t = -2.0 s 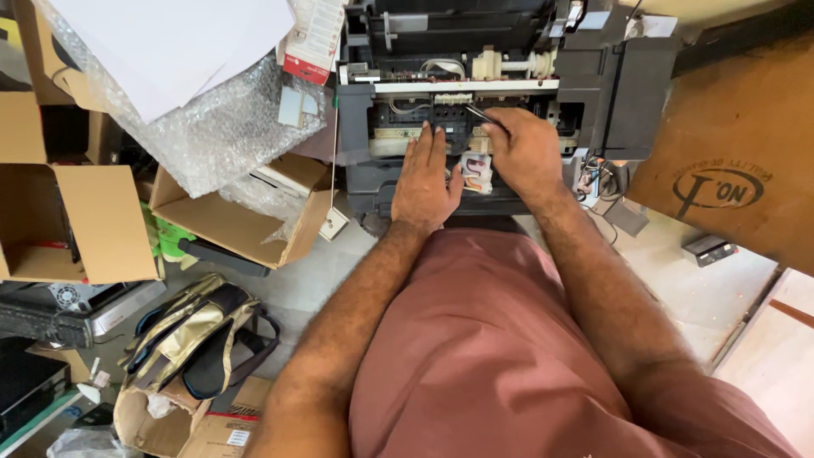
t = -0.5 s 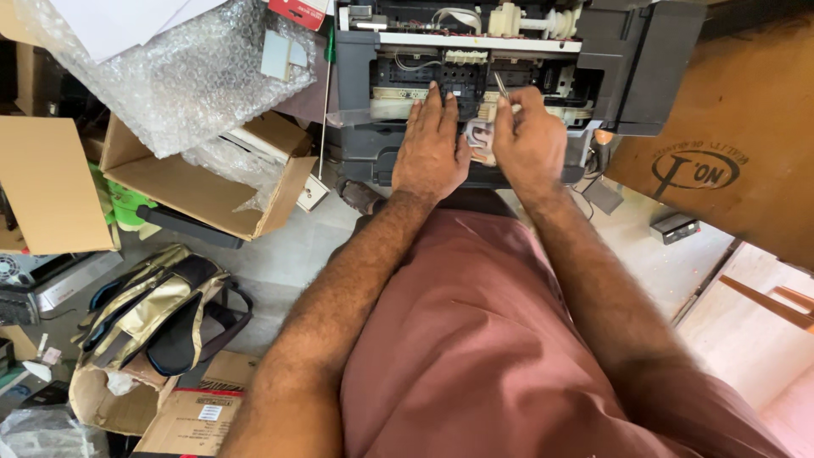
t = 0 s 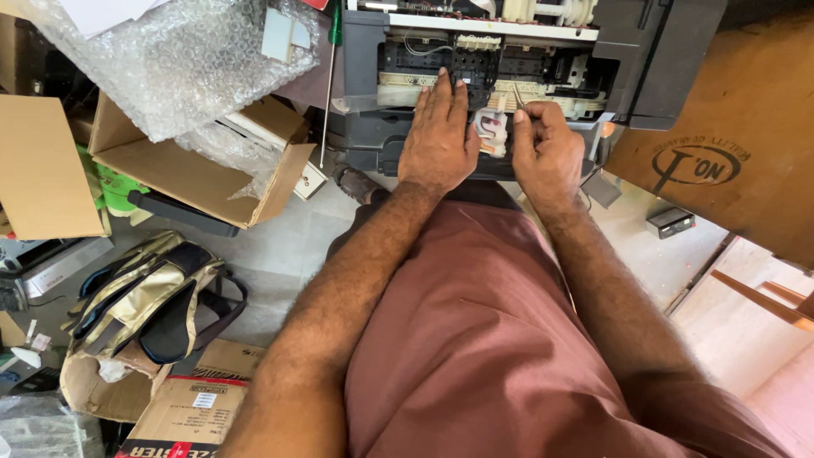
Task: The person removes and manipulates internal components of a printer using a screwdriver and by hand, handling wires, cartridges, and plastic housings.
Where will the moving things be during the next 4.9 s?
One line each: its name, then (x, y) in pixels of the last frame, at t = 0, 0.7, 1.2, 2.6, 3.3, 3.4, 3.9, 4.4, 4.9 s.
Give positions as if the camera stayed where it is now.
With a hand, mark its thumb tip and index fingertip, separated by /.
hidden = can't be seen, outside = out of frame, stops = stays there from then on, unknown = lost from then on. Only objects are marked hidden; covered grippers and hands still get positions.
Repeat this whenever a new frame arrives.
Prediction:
metal tweezers: (519, 99) (491, 62) (489, 60) (530, 63) (503, 65) (499, 72) (487, 74) (484, 69) (468, 70)
left hand: (474, 127)/(458, 83) (473, 130)/(458, 83) (473, 129)/(457, 84) (460, 127)/(445, 83) (446, 131)/(438, 86) (449, 132)/(443, 89) (451, 138)/(447, 94) stops
right hand: (518, 114)/(524, 117) (489, 70)/(500, 71) (486, 67)/(496, 61) (535, 72)/(532, 63) (506, 78)/(512, 62) (505, 92)/(509, 73) (495, 93)/(494, 72) (485, 85)/(492, 70) (474, 96)/(475, 64)

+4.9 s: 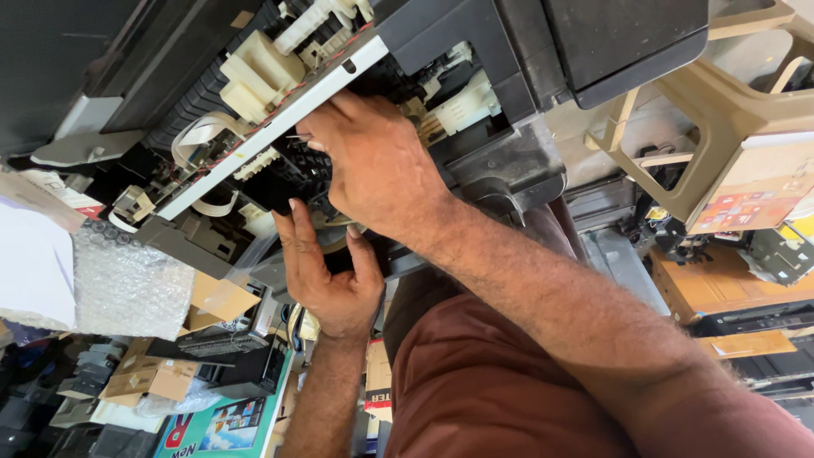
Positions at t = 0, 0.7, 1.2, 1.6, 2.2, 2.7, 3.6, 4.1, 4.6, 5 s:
metal tweezers: (303, 137) (300, 138) hidden hidden hidden hidden hidden (301, 256) (251, 248) (246, 288)
left hand: (350, 231)/(293, 201) (355, 234)/(293, 200) (349, 234)/(286, 201) (354, 234)/(288, 201) (346, 241)/(282, 212) (347, 243)/(281, 213) (349, 244)/(293, 211) (230, 342)/(199, 312) (218, 285)/(225, 269) (262, 302)/(252, 286)
right hand: (342, 152)/(303, 120) (335, 142)/(287, 114) (333, 140)/(288, 120) (316, 138)/(279, 131) (314, 135)/(282, 131) (302, 138)/(277, 141) (331, 210)/(327, 214) (276, 241)/(279, 230) (272, 221)/(274, 214) (282, 223)/(266, 204)

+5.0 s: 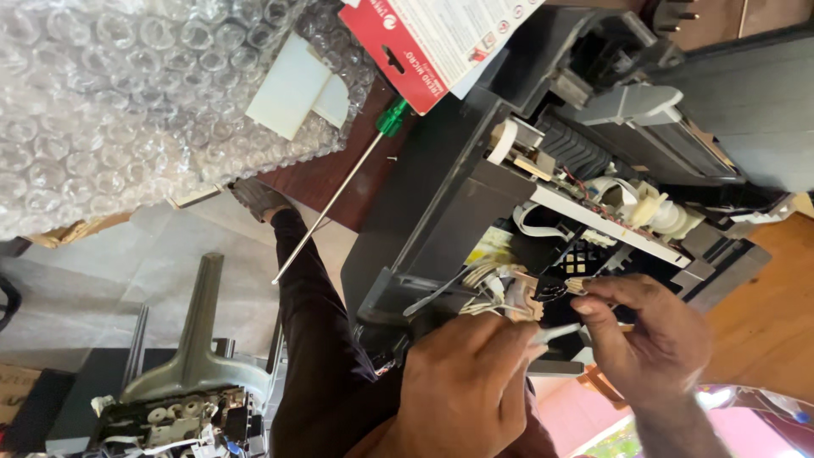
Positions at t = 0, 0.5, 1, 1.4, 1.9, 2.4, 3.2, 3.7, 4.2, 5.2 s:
metal tweezers: (555, 335) (538, 373) (568, 383) (576, 366) (613, 374) hidden hidden hidden hidden (601, 358)
black plastic print head housing: (579, 260) (579, 260) (579, 260) (579, 260) (579, 260) (605, 241) (583, 227) (573, 225) (570, 218) (610, 235)
left hand: (531, 354)/(534, 331) (525, 422)/(532, 385) (532, 384)/(536, 368) (530, 379)/(531, 367) (654, 418)/(631, 383) (617, 244)/(584, 207) (592, 214)/(561, 207) (585, 217)/(560, 193) (577, 206)/(557, 193) (595, 258)/(605, 172)
right hand: (581, 301)/(599, 285) (541, 299)/(591, 223) (545, 275)/(599, 218) (619, 336)/(616, 316) (702, 368)/(668, 351) (644, 348)/(611, 330) (648, 347)/(613, 327) (644, 340)/(611, 324) (637, 335)/(606, 317) (638, 326)/(608, 313)

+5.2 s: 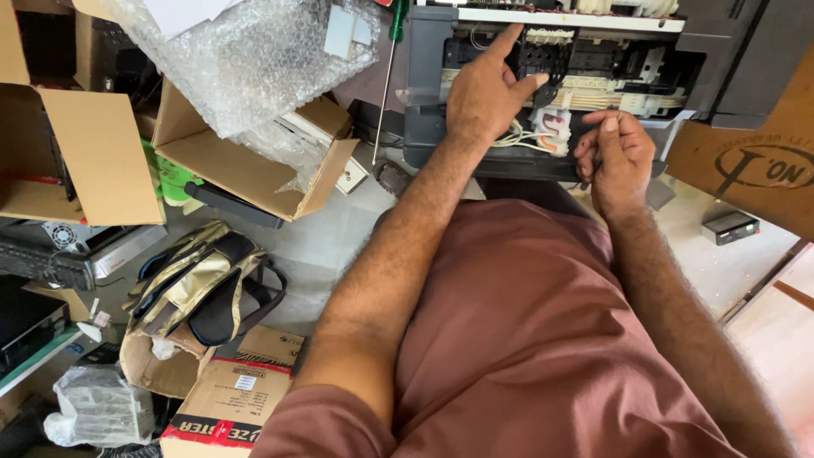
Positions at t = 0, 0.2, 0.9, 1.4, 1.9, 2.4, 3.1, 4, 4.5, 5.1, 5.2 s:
metal tweezers: (598, 159) (595, 163) (594, 155) (592, 163) (591, 74) (553, 12) outside (562, 49) (553, 47) (551, 34) (550, 34)
black plastic print head housing: (544, 62) (542, 64) (544, 61) (549, 59) (546, 71) (545, 81) (540, 35) (533, 49) (545, 46) (538, 26) (535, 28)
left hand: (540, 84)/(512, 24) (526, 91)/(515, 23) (523, 82)/(508, 34) (534, 64)/(511, 53) (530, 60)/(514, 76) (537, 67)/(515, 69) (511, 70)/(510, 51) (473, 62)/(473, 33) (451, 92)/(451, 65) (457, 89)/(452, 63) (458, 89)/(453, 63)
right hand: (609, 118)/(588, 122) (606, 119)/(586, 123) (606, 116)/(587, 120) (610, 115)/(591, 118) (564, 68)/(560, 72) (533, 29)/(545, 29) (559, 14)/(556, 16) (535, 53)/(533, 44) (530, 57)/(536, 41) (535, 41)/(539, 38) (534, 40)/(537, 35)

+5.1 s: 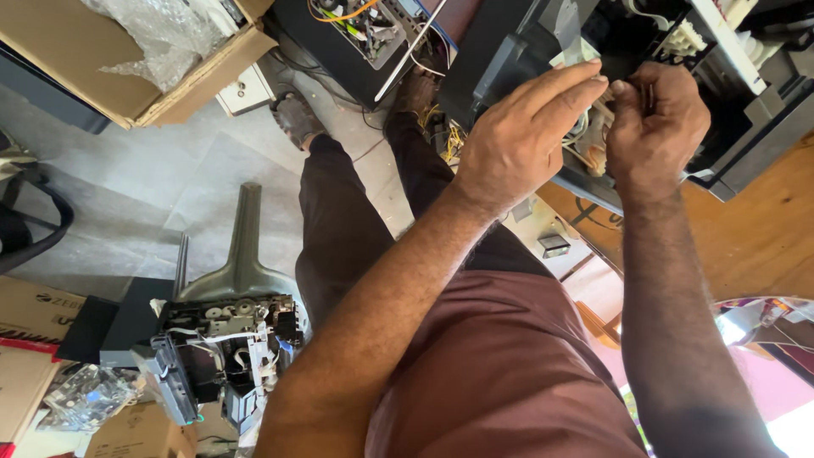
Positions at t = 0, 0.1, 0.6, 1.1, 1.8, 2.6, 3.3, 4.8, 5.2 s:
metal tweezers: (649, 95) (649, 96) (721, 55) (723, 52) hidden hidden (662, 224) (669, 247) (657, 241)
black plastic print head housing: (632, 76) (630, 77) (642, 87) (640, 83) hidden hidden (666, 90) (619, 72) (621, 72)
left hand: (567, 107)/(597, 76) (568, 107)/(597, 76) (570, 107)/(603, 70) (578, 107)/(607, 68) (570, 102)/(606, 85) (589, 94)/(612, 79) (669, 71)/(651, 51) (622, 36)/(593, 40) (621, 39)/(592, 42)
right hand: (624, 91)/(635, 91) (626, 89)/(637, 88) (673, 46)/(673, 56) (670, 46)/(669, 49) (647, 53)/(648, 71) (651, 43)/(654, 64) (663, 201)/(665, 206) (651, 238)/(665, 206) (651, 228)/(645, 202)

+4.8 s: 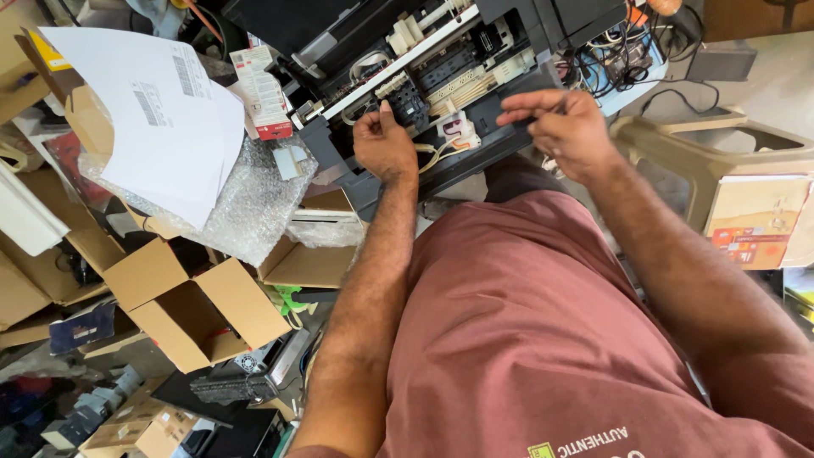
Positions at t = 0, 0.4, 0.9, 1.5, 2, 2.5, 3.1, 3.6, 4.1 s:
metal tweezers: (562, 107) (562, 106) (554, 98) (557, 102) (559, 97) (557, 89) (556, 84) (565, 69) (562, 56)
left hand: (385, 102)/(384, 116) (385, 104)/(384, 117) (388, 104)/(385, 116) (387, 105)/(384, 117) (392, 104)/(386, 114) (390, 101)/(382, 118) (386, 98)/(380, 110) (379, 135)/(362, 130) (398, 294)/(389, 293)
right hand: (534, 126)/(511, 105) (531, 117)/(512, 108) (526, 114)/(508, 103) (527, 113)/(510, 109) (530, 109)/(511, 106) (527, 101)/(508, 99) (526, 97)/(507, 95) (532, 86)/(513, 83) (537, 84)/(524, 78)

